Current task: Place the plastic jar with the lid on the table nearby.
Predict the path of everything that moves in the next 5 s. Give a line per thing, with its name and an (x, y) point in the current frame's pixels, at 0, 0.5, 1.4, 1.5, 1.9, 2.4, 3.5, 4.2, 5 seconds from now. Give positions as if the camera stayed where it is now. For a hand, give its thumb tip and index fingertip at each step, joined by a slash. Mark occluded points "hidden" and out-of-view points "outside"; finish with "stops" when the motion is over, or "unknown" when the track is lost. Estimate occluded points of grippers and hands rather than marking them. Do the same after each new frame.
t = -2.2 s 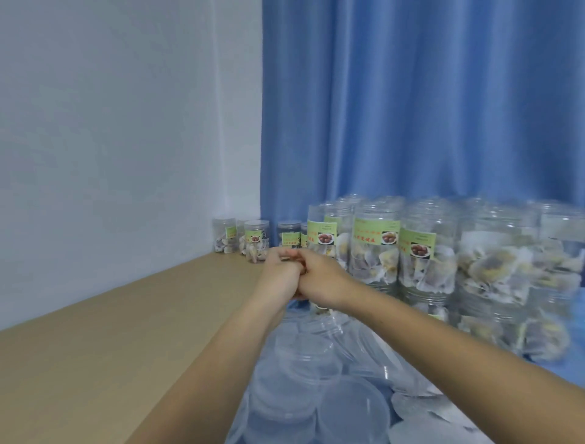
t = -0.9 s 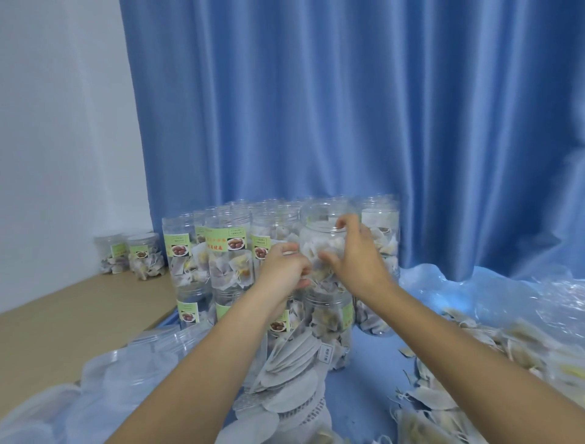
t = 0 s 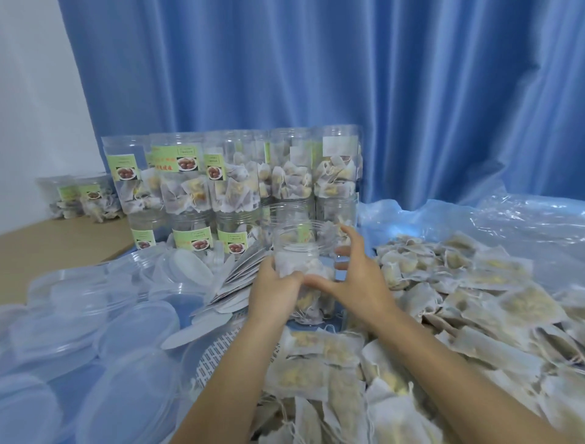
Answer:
white tea bag: hidden (354, 326) (347, 326) (350, 325) (343, 317) hidden hidden hidden hidden
clear round plastic lid: hidden hidden hidden hidden hidden hidden (165, 268) (219, 228) (317, 198)
round printed seal liner: hidden hidden hidden hidden hidden hidden (201, 278) (220, 230) (317, 198)
left hand: (305, 277)/(296, 259) (281, 255)/(268, 240) (236, 249)/(228, 239) (236, 249)/(228, 239) (244, 251)/(237, 242) (195, 252)/(192, 242) (159, 278)/(151, 276) (220, 232)/(216, 205) (260, 229)/(274, 233)
right hand: (298, 278)/(335, 223) (337, 320)/(357, 315) (332, 320)/(328, 305) (340, 319)/(328, 302) (333, 327)/(318, 303) (279, 216)/(288, 241) (172, 258)/(183, 265) (193, 256)/(217, 175) (297, 201)/(300, 171)

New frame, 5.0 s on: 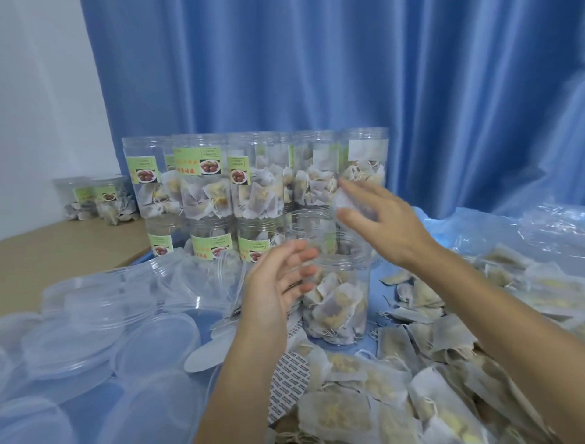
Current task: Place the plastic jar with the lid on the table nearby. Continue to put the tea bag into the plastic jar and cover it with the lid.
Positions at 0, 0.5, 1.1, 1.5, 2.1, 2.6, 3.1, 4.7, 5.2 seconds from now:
clear plastic jar of tea bags: (336, 295) (334, 295) (328, 241) (262, 265) (267, 272) (263, 264) (271, 250) outside (46, 206)
clear round plastic lid: (355, 207) (327, 247) (389, 206) (321, 257) (324, 270) (316, 250) (305, 217) outside (42, 183)
round printed seal liner: (355, 207) (326, 245) (393, 204) (327, 257) (329, 270) (321, 248) (308, 213) outside (42, 182)
left hand: (297, 241)/(311, 245) (272, 243)/(282, 247) (278, 234)/(294, 235) (210, 237)/(231, 236) (219, 240)/(223, 228) (207, 247)/(230, 240) (222, 258)/(217, 197) (2, 249)/outside (65, 223)/(52, 216)
right hand: (335, 210)/(335, 177) (306, 274)/(299, 223) (367, 212)/(369, 150) (330, 272)/(319, 203) (332, 232)/(310, 244) (294, 241)/(312, 187) (283, 274)/(301, 221) outside/(16, 215) (84, 219)/(115, 212)

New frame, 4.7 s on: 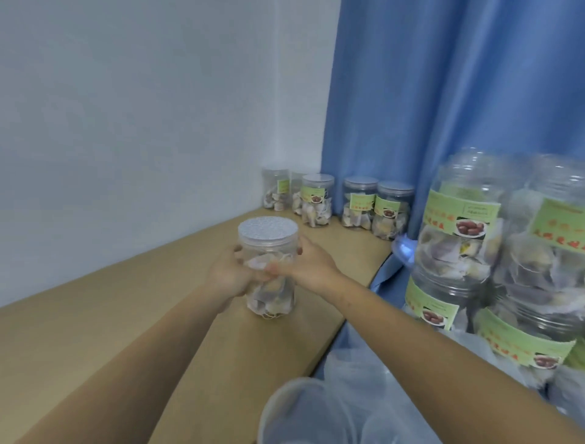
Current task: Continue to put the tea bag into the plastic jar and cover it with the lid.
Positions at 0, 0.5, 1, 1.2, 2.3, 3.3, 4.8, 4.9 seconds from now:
clear plastic jar of tea bags: (270, 270) (298, 239) (311, 217) (313, 213) (258, 202) (259, 196) stops
clear round plastic lid: (269, 231) (299, 213) (314, 195) (316, 191) (260, 183) (257, 176) stops
round printed seal liner: (269, 228) (296, 193) (310, 181) (311, 178) (252, 170) (262, 172) hidden hidden
left hand: (278, 276)/(247, 247) (299, 236)/(290, 226) (309, 209)/(301, 199) (311, 205)/(301, 194) (258, 211)/(255, 206) (318, 235)/(321, 228) outside outside
right hand: (259, 263)/(283, 234) (316, 235)/(336, 227) (359, 219)/(388, 212) (374, 213)/(416, 210) (259, 212)/(272, 203) (326, 231)/(316, 222) outside outside

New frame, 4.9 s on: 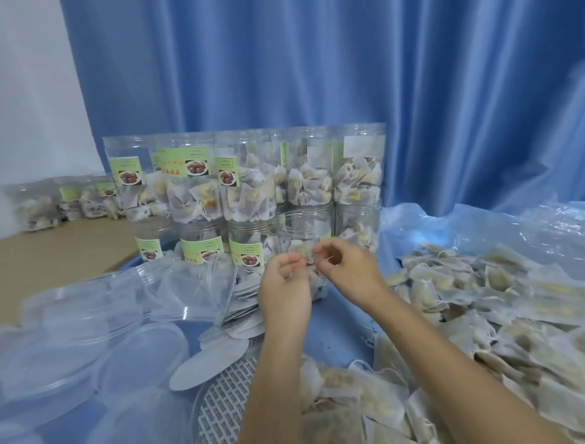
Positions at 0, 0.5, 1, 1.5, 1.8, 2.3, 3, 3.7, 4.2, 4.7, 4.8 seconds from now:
clear plastic jar of tea bags: (304, 245) (327, 267) (331, 304) (317, 306) stops
white tea bag: hidden hidden (395, 360) (400, 363) (354, 313) (314, 256) hidden hidden hidden hidden hidden
clear round plastic lid: hidden hidden hidden hidden hidden hidden hidden (212, 276) (216, 268) (193, 286) (192, 287)
left hand: (302, 263)/(304, 256) (292, 266)/(293, 258) (274, 257)/(273, 246) (277, 260)/(277, 251) (269, 262)/(269, 250) (241, 271)/(241, 261) (209, 274)/(207, 264) (219, 282)/(200, 272) (205, 285)/(202, 268) (219, 283)/(209, 269) (224, 268)/(215, 258)
right hand: (318, 261)/(310, 252) (328, 252)/(338, 237) (353, 250)/(362, 245) (375, 365)/(368, 340) (337, 298)/(337, 278) (325, 224)/(321, 222) (298, 244)/(292, 233) (255, 281)/(255, 282) (265, 256)/(253, 244) (263, 244)/(258, 216) (268, 234)/(265, 208)

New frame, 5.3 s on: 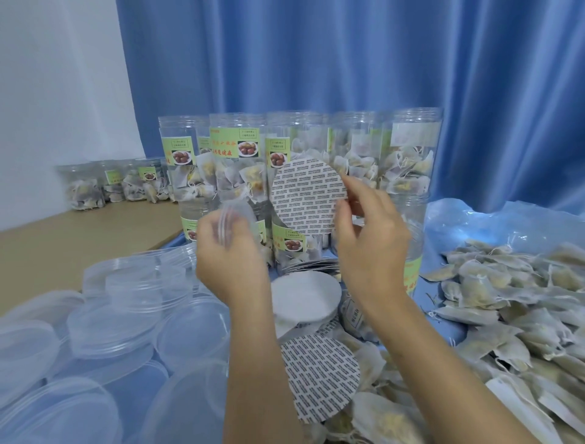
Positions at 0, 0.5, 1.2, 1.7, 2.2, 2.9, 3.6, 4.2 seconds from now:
clear plastic jar of tea bags: (388, 286) (388, 286) (388, 286) (383, 288) (398, 246) (309, 245) (307, 238) (333, 210)
clear round plastic lid: (236, 224) (273, 223) (368, 186) (366, 242) (407, 209) (359, 237) (353, 223) (349, 176)
round printed seal liner: (308, 196) (278, 226) (371, 186) (366, 239) (410, 205) (365, 237) (359, 221) (352, 173)
left hand: (237, 214)/(238, 215) (245, 210)/(256, 201) (362, 188)/(363, 195) (339, 236)/(341, 231) (365, 223)/(350, 230) (259, 211)/(264, 223) (256, 215)/(257, 218) (303, 215)/(318, 175)
right hand: (346, 198)/(344, 172) (315, 215)/(300, 199) (359, 213)/(366, 145) (359, 286)/(342, 217) (395, 242)/(410, 169) (385, 234)/(372, 190) (386, 226)/(374, 188) (360, 193)/(380, 146)

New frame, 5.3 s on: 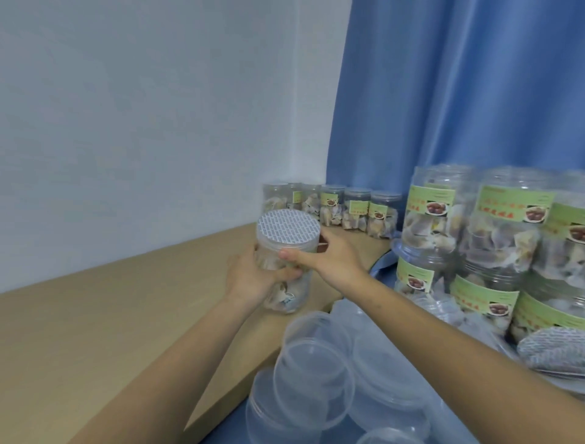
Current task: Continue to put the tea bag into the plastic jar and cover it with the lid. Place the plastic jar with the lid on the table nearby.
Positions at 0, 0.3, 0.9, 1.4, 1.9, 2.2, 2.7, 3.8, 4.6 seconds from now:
clear plastic jar of tea bags: (286, 263) (293, 277) (302, 207) stops
clear round plastic lid: (288, 229) (294, 237) (302, 187) stops
round printed seal liner: (288, 226) (294, 234) (302, 186) stops
clear plastic jar of tea bags: (565, 233) (565, 233) (565, 233) (565, 233) outside outside outside outside outside
left hand: (309, 276)/(278, 251) (307, 271)/(271, 253) (325, 254)/(315, 230) (545, 246)/(532, 218) outside/(582, 203) outside outside outside outside
right hand: (277, 253)/(293, 226) (281, 249)/(306, 238) (314, 238)/(317, 225) (528, 210)/(521, 191) outside outside outside outside outside

